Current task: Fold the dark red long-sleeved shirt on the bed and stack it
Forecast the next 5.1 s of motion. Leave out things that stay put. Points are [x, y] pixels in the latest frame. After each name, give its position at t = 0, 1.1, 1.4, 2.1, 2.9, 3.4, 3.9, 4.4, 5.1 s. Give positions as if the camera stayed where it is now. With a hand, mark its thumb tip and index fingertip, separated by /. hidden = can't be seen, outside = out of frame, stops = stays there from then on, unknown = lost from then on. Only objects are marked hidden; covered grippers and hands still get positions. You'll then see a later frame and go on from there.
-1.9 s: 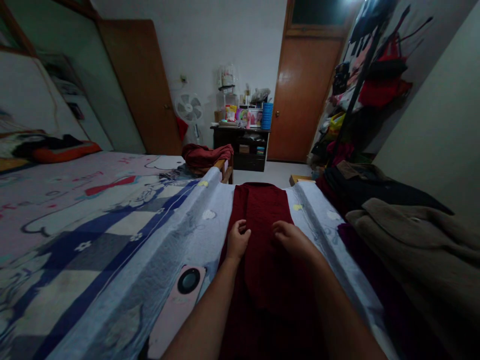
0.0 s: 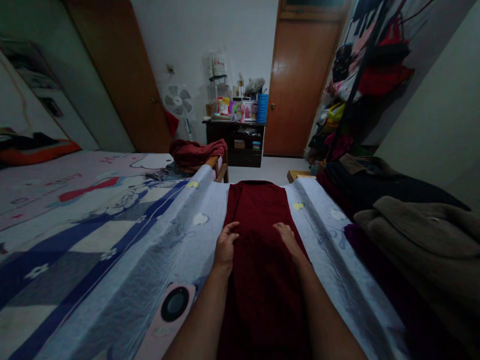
right hand: [274, 233]/[268, 228] [281, 230]/[275, 219] [278, 229]/[273, 224] [278, 229]/[273, 226] [277, 226]/[274, 224] [272, 226]/[269, 215] [279, 228]/[270, 221] [258, 236]/[255, 225] [249, 230]/[248, 215]

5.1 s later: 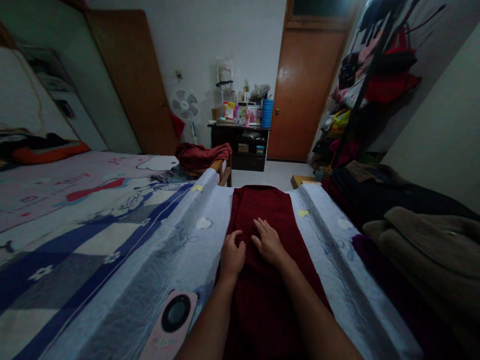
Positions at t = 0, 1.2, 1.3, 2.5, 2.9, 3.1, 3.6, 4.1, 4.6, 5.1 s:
left hand: [241, 242]/[243, 232] [250, 238]/[256, 232] [250, 239]/[255, 232] [253, 244]/[256, 235] [256, 249]/[256, 238] [256, 250]/[256, 238] [258, 255]/[260, 242] [256, 225]/[250, 215] [251, 209]/[245, 200] [250, 202]/[245, 197]
right hand: [253, 237]/[253, 221] [259, 234]/[261, 230] [265, 232]/[265, 231] [278, 237]/[281, 215] [318, 218]/[322, 213] [289, 218]/[286, 217] [269, 237]/[267, 227] stops

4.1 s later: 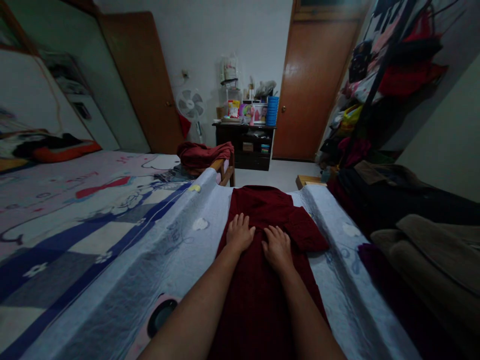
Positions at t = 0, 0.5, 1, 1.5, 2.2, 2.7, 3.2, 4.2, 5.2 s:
left hand: [253, 227]/[248, 216] [250, 210]/[244, 201] [249, 203]/[245, 197] [252, 204]/[254, 199] [251, 205]/[252, 202] [250, 205]/[252, 200] [256, 205]/[254, 199] [258, 206]/[252, 197] [258, 206]/[251, 195]
right hand: [265, 241]/[263, 229] [265, 240]/[264, 228] [265, 238]/[265, 228] [265, 237]/[264, 228] [283, 229]/[283, 221] [324, 225]/[323, 215] [362, 218]/[363, 218] [369, 217]/[377, 205] [271, 227]/[271, 218]

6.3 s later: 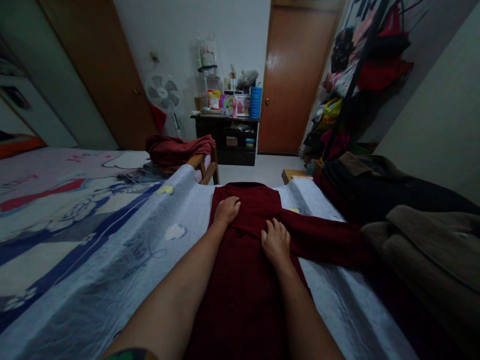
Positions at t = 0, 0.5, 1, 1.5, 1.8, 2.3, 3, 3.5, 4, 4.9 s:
dark red long-sleeved shirt: [251, 270] [250, 272] [249, 273] [247, 274] [248, 273] [252, 273] [255, 285] [251, 283] [249, 280] [254, 289]
left hand: [239, 203]/[240, 199] [234, 202]/[236, 198] [233, 205]/[230, 194] [244, 227]/[230, 216] [238, 226]/[228, 216] [237, 257]/[233, 240] [238, 313]/[233, 282] [222, 323]/[213, 288] [221, 327]/[205, 293] [202, 330]/[206, 296]
right hand: [265, 232]/[268, 222] [264, 231]/[267, 222] [265, 232]/[268, 222] [261, 231]/[268, 222] [261, 231]/[268, 222] [263, 231]/[268, 222] [256, 230]/[257, 218] [216, 261]/[211, 247] [200, 252]/[202, 235] [212, 311]/[214, 281]

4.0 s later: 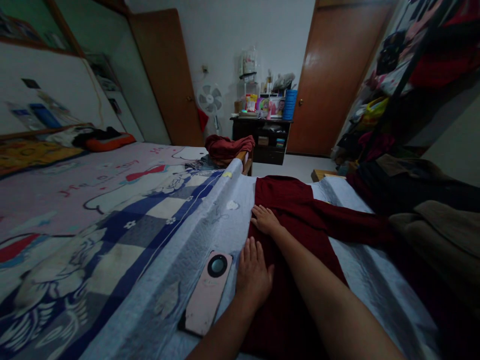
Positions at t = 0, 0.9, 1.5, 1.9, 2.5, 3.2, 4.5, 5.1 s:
dark red long-sleeved shirt: [288, 242] [293, 246] [295, 253] [298, 258] [297, 260] [297, 264] [301, 275] [298, 264]
left hand: [270, 263]/[258, 242] [258, 261]/[258, 245] [259, 266]/[259, 249] [266, 308]/[271, 289] [269, 321]/[274, 300] [270, 326]/[274, 305] [269, 337]/[272, 332] [269, 350]/[271, 335]
right hand: [251, 219]/[250, 209] [264, 253]/[263, 237] [279, 337]/[275, 302] [291, 353]/[280, 335] [286, 353]/[280, 344] outside outside [301, 314]/[296, 314]

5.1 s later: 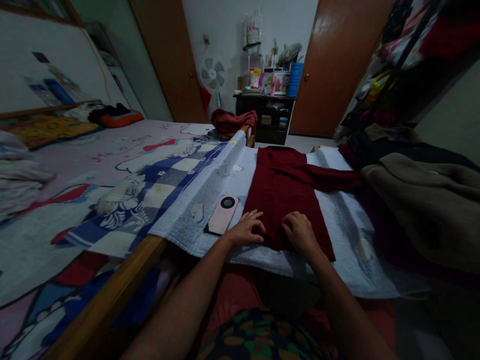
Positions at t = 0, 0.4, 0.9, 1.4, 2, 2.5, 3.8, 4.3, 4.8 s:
left hand: [262, 242]/[264, 236] [262, 239]/[265, 235] [263, 238]/[265, 234] [263, 237]/[265, 234] [267, 250]/[264, 236] [258, 236]/[264, 233] [259, 238]/[261, 233] [261, 235]/[261, 235] [261, 231]/[263, 233]
right hand: [285, 223]/[281, 224] [279, 235]/[274, 234] [271, 249]/[270, 252] [275, 237]/[272, 233] [272, 235]/[271, 235] [271, 236]/[271, 235] [271, 241]/[272, 237] [274, 243]/[265, 238] [264, 249]/[263, 238]

